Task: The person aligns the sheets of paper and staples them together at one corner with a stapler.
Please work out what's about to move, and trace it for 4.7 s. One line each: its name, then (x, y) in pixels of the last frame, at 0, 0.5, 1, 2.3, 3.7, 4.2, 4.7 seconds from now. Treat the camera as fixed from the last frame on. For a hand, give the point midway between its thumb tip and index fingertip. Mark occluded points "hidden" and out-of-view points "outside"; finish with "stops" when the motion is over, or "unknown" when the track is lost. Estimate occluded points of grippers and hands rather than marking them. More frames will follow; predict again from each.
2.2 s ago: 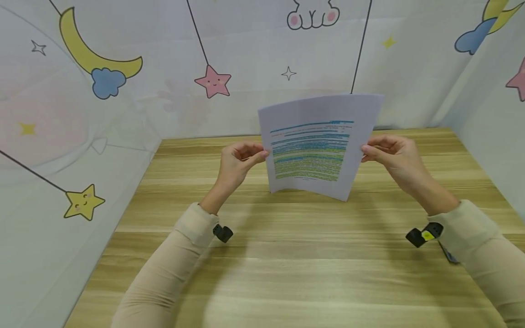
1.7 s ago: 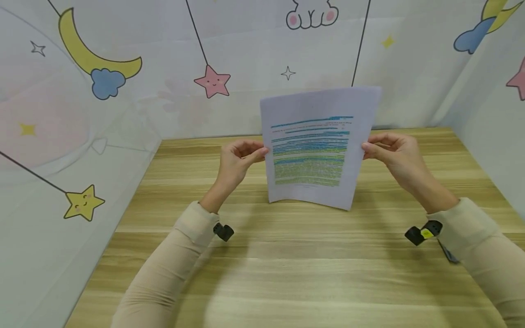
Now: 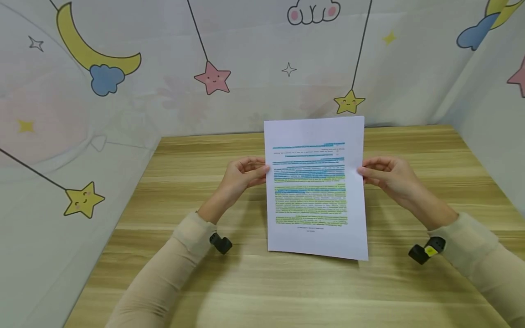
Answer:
stack of highlighted printed sheets: (315, 187) (314, 189) (314, 188) (313, 215) (314, 230) stops
left hand: (264, 165) (263, 162) (264, 163) (266, 186) (267, 193) stops
right hand: (353, 169) (352, 171) (351, 165) (346, 185) (343, 200) (350, 197) (383, 192)

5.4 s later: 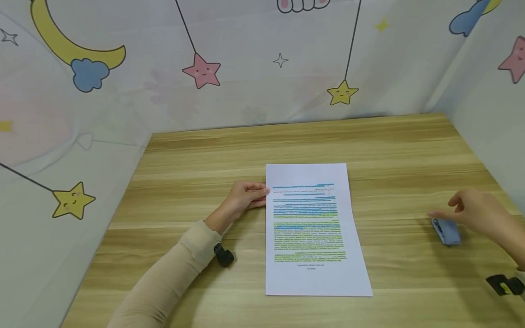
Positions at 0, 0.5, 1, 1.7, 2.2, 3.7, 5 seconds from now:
small light blue stapler: (446, 231) (448, 230) (438, 218) (394, 185) (375, 177) (354, 170) (355, 175)
right hand: (432, 209) (435, 227) (425, 215) (382, 187) (363, 181) (342, 175) (322, 138)

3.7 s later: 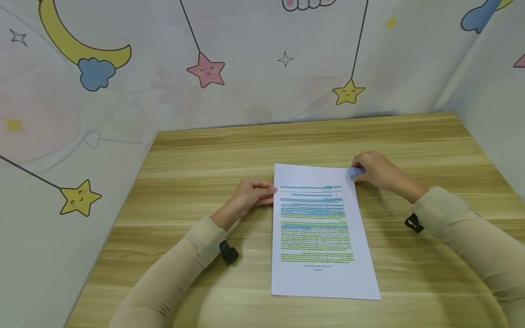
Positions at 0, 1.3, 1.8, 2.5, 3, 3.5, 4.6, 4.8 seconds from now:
right hand: (346, 176) (327, 138) (323, 143) (320, 147) unknown

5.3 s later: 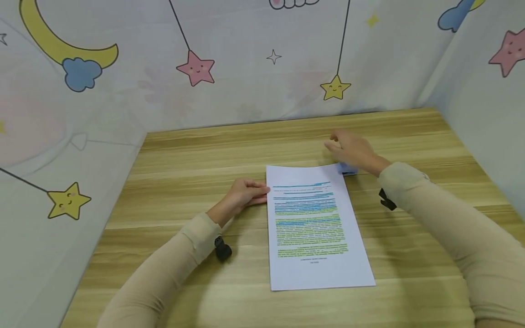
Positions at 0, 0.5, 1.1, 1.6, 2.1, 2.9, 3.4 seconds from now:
small light blue stapler: (347, 169) (347, 169) (346, 169) (347, 169) (355, 169) (401, 182) (412, 190)
right hand: (322, 141) (335, 161) (339, 169) (340, 170) (349, 168) (396, 184) (404, 191)

